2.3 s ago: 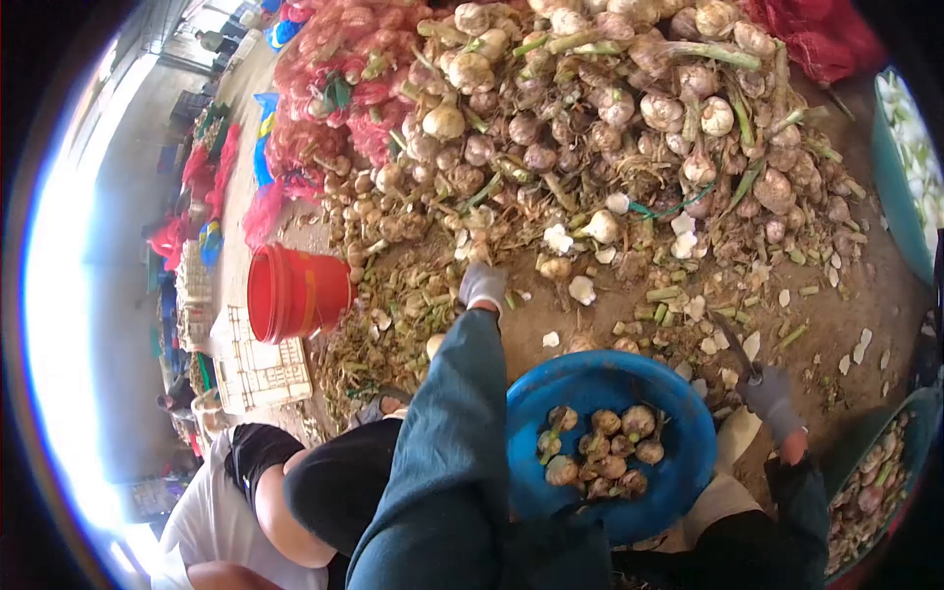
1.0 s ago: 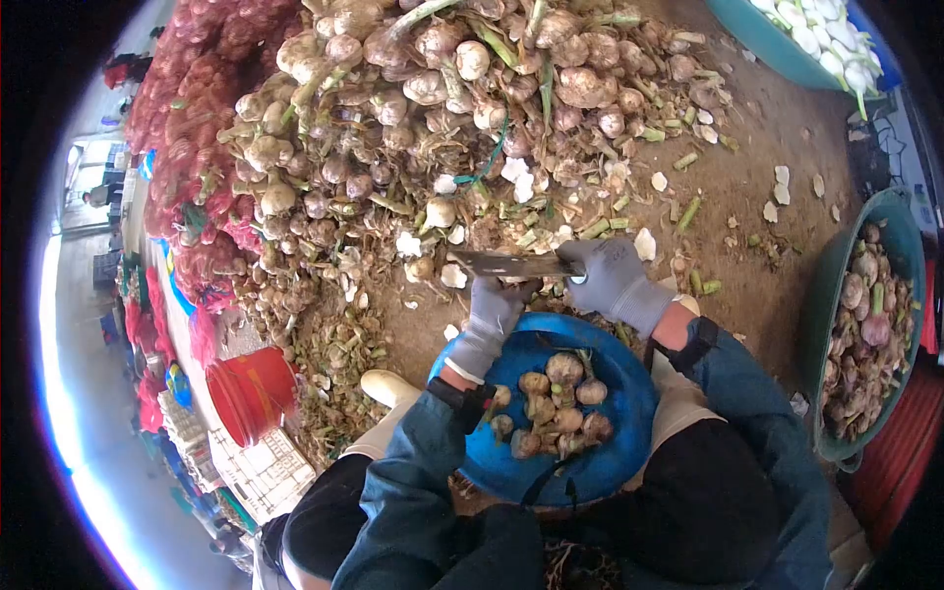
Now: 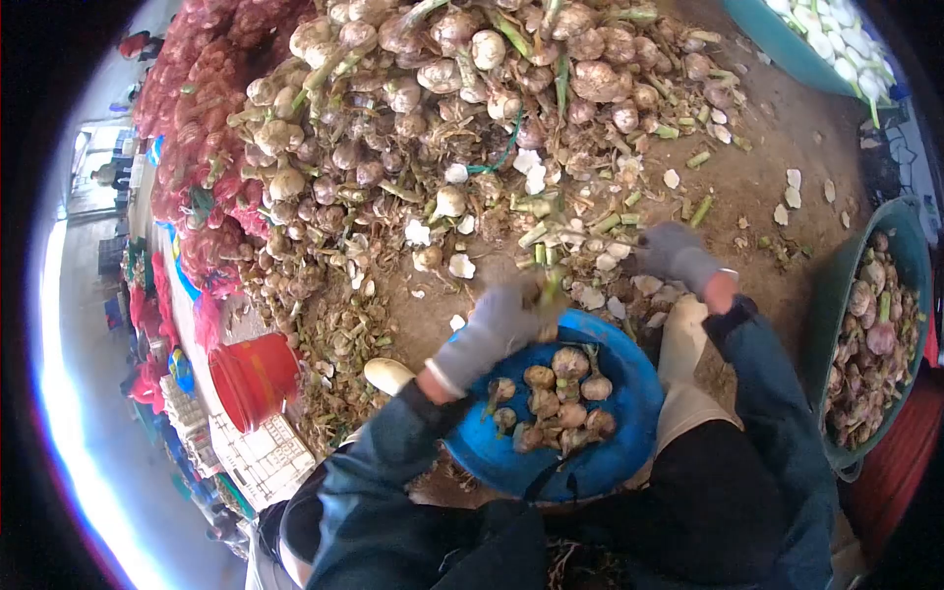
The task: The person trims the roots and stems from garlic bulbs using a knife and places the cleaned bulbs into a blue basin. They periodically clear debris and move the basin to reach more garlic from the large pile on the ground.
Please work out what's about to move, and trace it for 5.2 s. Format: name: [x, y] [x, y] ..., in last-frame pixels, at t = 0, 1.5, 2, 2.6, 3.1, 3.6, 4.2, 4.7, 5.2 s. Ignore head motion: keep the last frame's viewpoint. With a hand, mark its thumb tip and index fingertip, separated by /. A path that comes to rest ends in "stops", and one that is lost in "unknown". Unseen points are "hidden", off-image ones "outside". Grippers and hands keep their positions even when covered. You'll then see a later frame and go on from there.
steel cleaver knife: [608, 242] [514, 297] [600, 223] [611, 230] [620, 235] [520, 272] [635, 190] [570, 237] [650, 247]
tan garlic bulb: [428, 260] [522, 265] [536, 274] hidden hidden hidden hidden hidden hidden
white garlic bulb: [450, 201] [450, 201] [450, 201] [450, 201] [473, 217] [508, 251] [562, 263] [559, 295] [567, 394]
left hand: [558, 303]/[550, 292] [554, 288]/[547, 277] [519, 261]/[536, 258] [475, 269]/[463, 260] [470, 235]/[454, 232] [530, 288]/[534, 265] [586, 298]/[566, 242] [570, 270]/[574, 266] [479, 362]/[477, 350]
right hand: [641, 258]/[636, 246] [571, 298]/[568, 275] [636, 263]/[639, 251] [654, 273]/[657, 254] [640, 274]/[650, 259] [581, 283]/[577, 268] [625, 259]/[617, 250] [615, 255]/[612, 236] [676, 277]/[679, 273]

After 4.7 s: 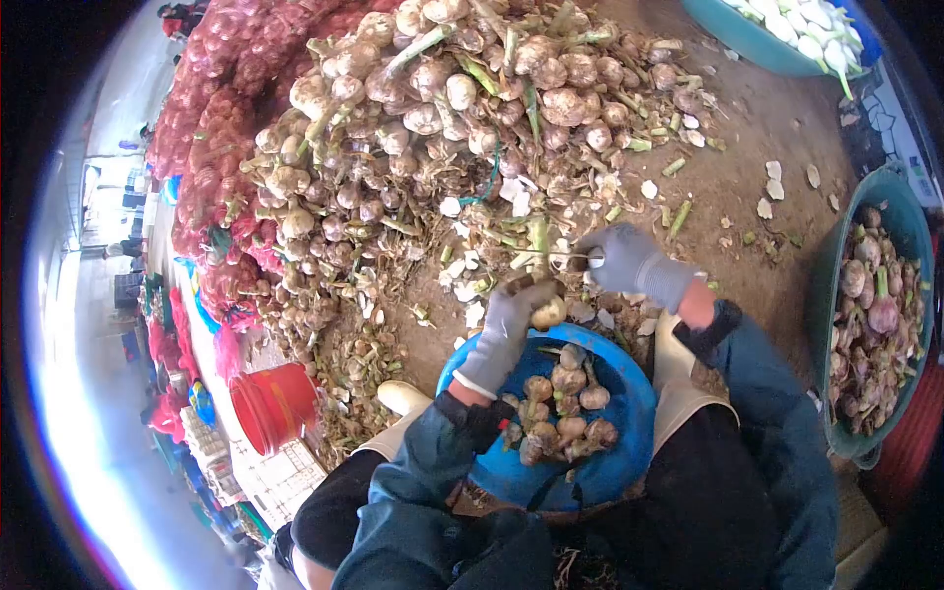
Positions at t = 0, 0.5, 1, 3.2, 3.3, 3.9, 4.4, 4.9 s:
steel cleaver knife: [546, 254] [632, 257] hidden [520, 279] [529, 279] [618, 196] [598, 201] [578, 205]
white garlic bulb: [547, 310] [566, 405] stops
garlic bulb with thick stalk: hidden hidden hidden [527, 259] [528, 263] [609, 272] [513, 279] [421, 278]
left hand: [543, 283]/[551, 280] [471, 373]/[471, 364] [400, 375]/[405, 383] [546, 289]/[548, 270] [547, 295]/[548, 277] [579, 282]/[570, 237] [525, 279]/[526, 257] [430, 247]/[435, 248]
right hand: [588, 266]/[585, 249] [660, 282]/[664, 279] [666, 284]/[670, 271] [579, 289]/[578, 272] [584, 288]/[581, 268] [617, 239]/[599, 248] [607, 143]/[609, 135] [636, 211]/[628, 197]

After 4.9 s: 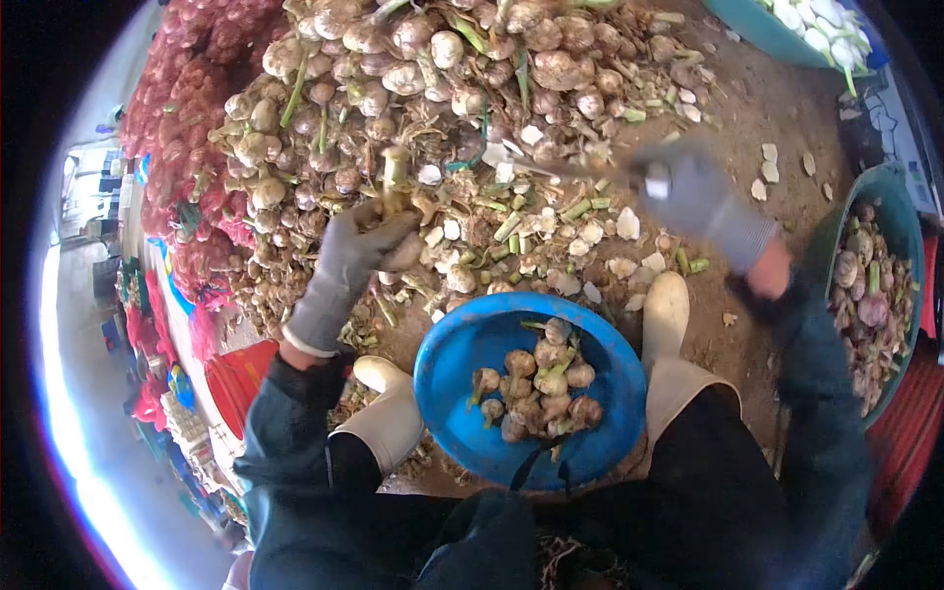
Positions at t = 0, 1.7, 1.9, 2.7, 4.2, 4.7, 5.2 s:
steel cleaver knife: [572, 171] [536, 235] [496, 249] [601, 144] [535, 218] [504, 274] [589, 210]
pale garlic bulb: hidden [489, 218] [492, 225] [535, 209] hidden hidden hidden
tan garlic bulb: [424, 206] [424, 206] [424, 206] [424, 206] [511, 272] [510, 240] [531, 279]
left hand: [408, 213]/[413, 214] [506, 249]/[498, 226] [499, 258]/[502, 245] [522, 244]/[513, 200] [509, 251]/[514, 248] [528, 260]/[532, 251] [540, 282]/[540, 271]
right hand: [636, 181]/[627, 166] [557, 257]/[563, 240] [556, 260]/[558, 245] [574, 210]/[568, 205] [592, 245]/[590, 234] [565, 273]/[563, 252] [625, 246]/[628, 234]

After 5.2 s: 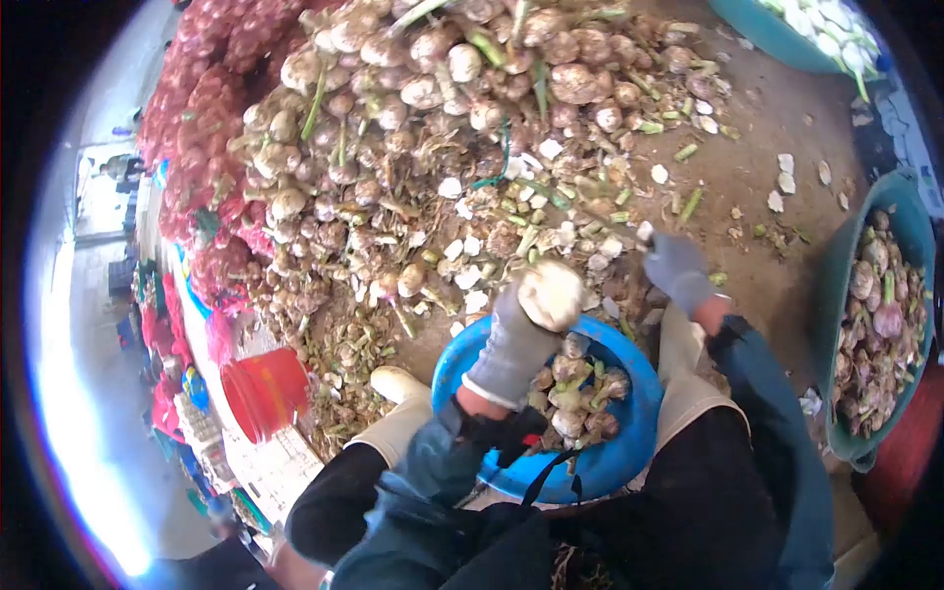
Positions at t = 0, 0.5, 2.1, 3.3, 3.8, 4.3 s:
steel cleaver knife: [608, 224] [604, 251] [619, 207] [530, 258] [630, 153] [637, 213]
tan garlic bulb: [411, 279] [416, 280] [534, 377] hidden hidden hidden
purple-tinged garlic bulb: [385, 285] [385, 285] [385, 285] [530, 267] [585, 249] [560, 412]
left hand: [559, 297]/[559, 286] [427, 288]/[427, 266] [520, 337]/[537, 337] [556, 285]/[544, 263] [541, 231]/[527, 215] [533, 341]/[544, 306]
right hand: [643, 261]/[646, 248] [631, 280]/[635, 258] [646, 245]/[650, 235] [582, 269]/[582, 250] [603, 216]/[592, 214] [667, 256]/[674, 247]

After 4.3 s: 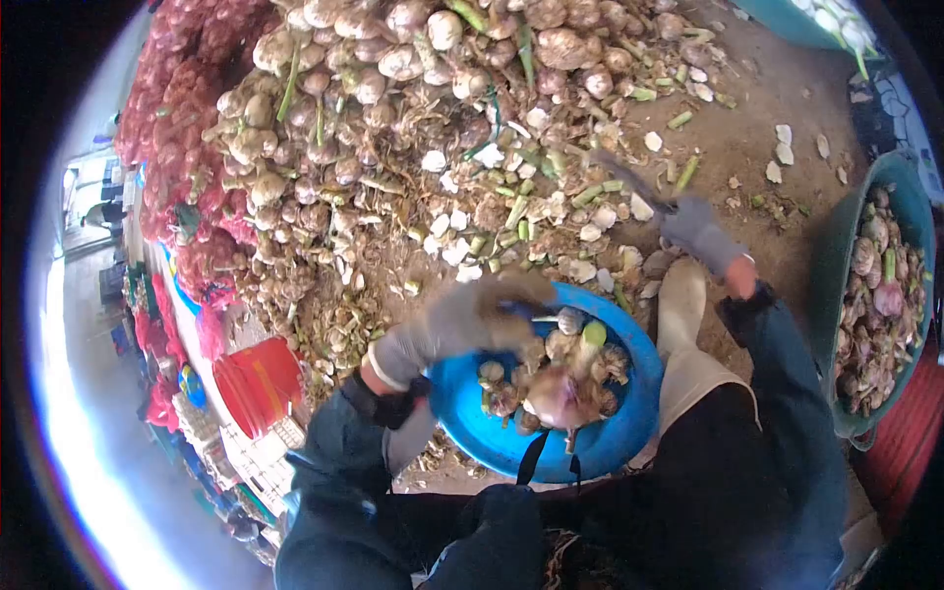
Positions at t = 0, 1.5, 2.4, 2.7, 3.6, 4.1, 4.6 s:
steel cleaver knife: [631, 181] [601, 133] [597, 166] [596, 174] [527, 227] [628, 124] [637, 174]
purple-tinged garlic bulb: [558, 392] [611, 400] stops
large garlic bulb: hidden [580, 214] [531, 271] [541, 322] stops
pinkish garlic bulb: hidden hidden [444, 167] [442, 171] [530, 211] [588, 219] [569, 347]
left hand: [526, 319]/[537, 281] [584, 240]/[555, 188] [557, 304]/[550, 258] [448, 207]/[427, 178] [556, 247]/[544, 224] [542, 198]/[541, 189] [522, 226]/[504, 181]
right hand: [663, 226]/[670, 216] [593, 187]/[582, 192] [633, 233]/[640, 220] [622, 234]/[635, 209] [584, 240]/[587, 219] [603, 192]/[594, 189] [667, 208]/[675, 200]

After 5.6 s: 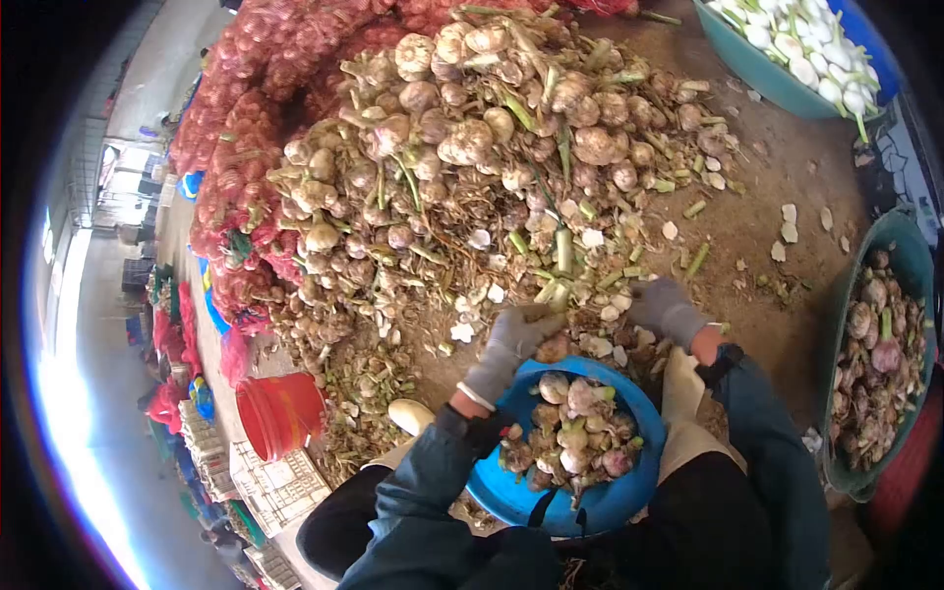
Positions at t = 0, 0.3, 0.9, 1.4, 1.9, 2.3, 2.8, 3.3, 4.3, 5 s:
steel cleaver knife: [587, 286] [577, 311] [565, 314] [629, 267] [569, 292] [638, 273] [544, 331] [583, 271] [503, 306] [492, 339]
brownish garlic bulb: [550, 344] [537, 301] [550, 307] [619, 422] [619, 422] [619, 422] [619, 422] [619, 422] hidden hidden
large brownish garlic bulb: hidden hidden hidden [453, 124] [554, 332] [529, 323] [540, 305] [524, 330] [564, 395] [564, 395]
cream garlic bulb: hidden hidden hidden hidden hidden hidden hidden hidden [485, 326] [504, 312]
left hand: [562, 320]/[553, 314] [523, 294]/[548, 292] [531, 304]/[550, 306] [496, 169]/[490, 113] [559, 313]/[565, 309] [522, 298]/[542, 301] [513, 315]/[537, 305] [506, 328]/[520, 316] [489, 327]/[488, 320] [484, 319]/[498, 312]
right hand: [635, 308]/[641, 295] [623, 322]/[625, 307] [613, 320]/[609, 303] [651, 309]/[659, 301] [615, 311]/[612, 297] [666, 311]/[665, 301] [596, 336]/[595, 317] [623, 293]/[626, 282] [531, 316]/[536, 305] [537, 333]/[537, 318]

